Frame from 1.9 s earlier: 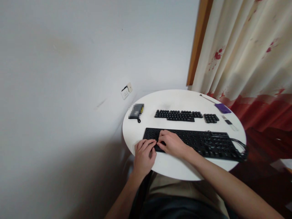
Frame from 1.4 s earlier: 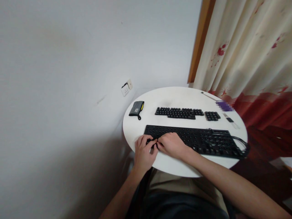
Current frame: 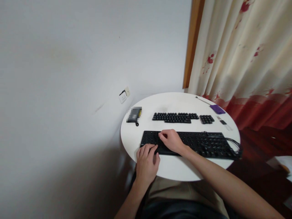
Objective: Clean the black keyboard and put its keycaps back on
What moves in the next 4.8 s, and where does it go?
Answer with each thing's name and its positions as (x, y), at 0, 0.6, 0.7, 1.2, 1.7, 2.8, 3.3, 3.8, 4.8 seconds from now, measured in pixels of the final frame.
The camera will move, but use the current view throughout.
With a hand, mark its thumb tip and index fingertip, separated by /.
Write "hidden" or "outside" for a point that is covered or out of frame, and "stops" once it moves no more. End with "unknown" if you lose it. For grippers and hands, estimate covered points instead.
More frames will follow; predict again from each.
small black keycap: (166, 121) (166, 121) (166, 121) (166, 121) (165, 121) (165, 124) (160, 133) (161, 145) (162, 145)
left hand: (156, 154)/(158, 147) (151, 137)/(153, 130) (153, 126)/(155, 119) (163, 119)/(165, 118) (164, 123)/(166, 120) (165, 125)/(166, 125) (160, 133)/(161, 132) (160, 145)/(161, 144) (161, 149)/(164, 147)
right hand: (160, 134)/(162, 141) (167, 121)/(164, 124) (170, 112)/(168, 115) (171, 118)/(168, 118) (170, 121)/(168, 122) (169, 124)/(168, 125) stops

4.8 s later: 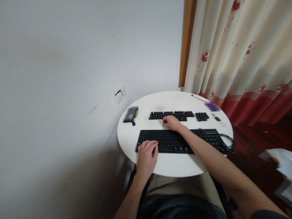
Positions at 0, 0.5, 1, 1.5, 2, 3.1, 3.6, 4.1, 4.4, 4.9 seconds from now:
small black keycap: (164, 124) (161, 144) (159, 144) (159, 144) (159, 144) (160, 144) hidden hidden hidden hidden
left hand: (157, 147)/(160, 145) (157, 147)/(159, 145) (156, 147)/(159, 144) (156, 147)/(159, 145) (156, 147)/(159, 145) (155, 148)/(158, 145) (156, 148)/(159, 145) (164, 115)/(167, 115) (166, 119)/(168, 118) (166, 122)/(168, 120)
right hand: (164, 124)/(163, 124) (162, 144)/(160, 144) (161, 146)/(158, 147) (161, 146)/(158, 147) (160, 146)/(159, 149) (162, 146)/(161, 149) (161, 146)/(160, 148) (174, 115)/(172, 115) (174, 118)/(170, 118) (172, 122)/(169, 121)

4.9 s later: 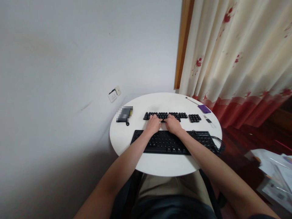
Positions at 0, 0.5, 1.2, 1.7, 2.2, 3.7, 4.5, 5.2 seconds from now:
small black keycap: (161, 121) (162, 125) (161, 125) (158, 126) (159, 144) stops
small black keycap: (164, 121) (164, 125) (164, 125) (164, 125) (164, 125) (167, 116) (162, 145) (162, 145)
left hand: (161, 123)/(163, 121) (161, 124)/(162, 124) (161, 127)/(161, 124) (157, 126)/(157, 124) (158, 144)/(160, 143) (157, 149)/(160, 146) stops
right hand: (167, 123)/(164, 122) (166, 124)/(164, 126) (165, 125)/(164, 126) (165, 126)/(164, 126) (165, 125)/(164, 126) (168, 117)/(167, 117) (163, 145)/(162, 146) (164, 149)/(161, 147)

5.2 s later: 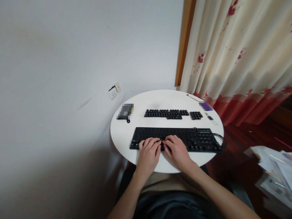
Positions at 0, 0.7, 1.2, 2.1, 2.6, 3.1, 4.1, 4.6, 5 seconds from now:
small black keycap: (168, 117) (168, 117) (168, 117) (168, 117) (168, 117) (168, 117) (169, 120) (168, 123) (166, 124)
left hand: (159, 146)/(162, 144) (160, 148)/(163, 143) (159, 147)/(163, 143) (153, 145)/(157, 142) (157, 131)/(160, 126) (167, 119)/(168, 118) (168, 122)/(170, 122) (168, 126)/(169, 125) (165, 125)/(168, 125)
right hand: (165, 146)/(162, 144) (165, 146)/(163, 146) (165, 147)/(162, 144) (165, 146)/(161, 145) (176, 127)/(173, 125) (173, 119)/(171, 118) (173, 119)/(171, 120) (171, 123)/(170, 122) (171, 122)/(170, 122)

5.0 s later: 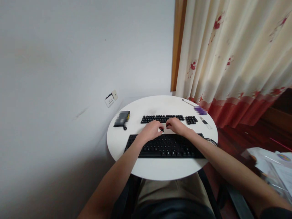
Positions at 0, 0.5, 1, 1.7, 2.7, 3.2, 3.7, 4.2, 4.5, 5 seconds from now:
small black keycap: (162, 130) (159, 144) (161, 149) (161, 149) (161, 149) hidden hidden hidden hidden hidden
small black keycap: (167, 127) (167, 144) (164, 149) (163, 149) (164, 149) hidden hidden hidden hidden hidden
left hand: (161, 132)/(164, 131) (159, 146)/(161, 143) (161, 151)/(163, 149) (160, 153)/(163, 148) (160, 158)/(162, 148) (158, 157)/(161, 150) (159, 157)/(161, 151) (159, 157)/(161, 150) (156, 153)/(158, 145) (168, 123)/(170, 123)
right hand: (167, 128)/(166, 128) (168, 145)/(166, 144) (165, 149)/(163, 150) (164, 153)/(162, 152) (164, 155)/(163, 151) (165, 154)/(162, 151) (165, 154)/(163, 151) (165, 154)/(163, 151) (168, 152)/(165, 148) (178, 121)/(176, 122)

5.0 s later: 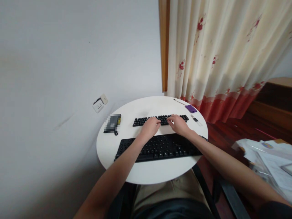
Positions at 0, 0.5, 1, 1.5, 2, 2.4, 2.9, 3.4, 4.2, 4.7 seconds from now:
small black keycap: (162, 124) (162, 124) (162, 127) (161, 135) (160, 148) (161, 150) (161, 150) (161, 150) hidden hidden
wide black keycap: (166, 123) (166, 124) (167, 127) (169, 130) (167, 144) (166, 147) (166, 150) stops
left hand: (160, 124)/(162, 124) (161, 126)/(163, 124) (163, 127)/(164, 128) (162, 136)/(162, 136) (160, 149)/(161, 149) (162, 151)/(163, 152) (160, 153)/(163, 150) (161, 157)/(163, 151) (163, 161)/(165, 151) (164, 161)/(163, 150)
right hand: (169, 121)/(167, 123) (168, 125)/(166, 124) (169, 126)/(168, 127) (170, 131)/(169, 132) (170, 146)/(169, 146) (170, 147)/(168, 147) (168, 150)/(166, 150) (167, 154)/(165, 151) (169, 155)/(166, 150) (173, 152)/(170, 147)

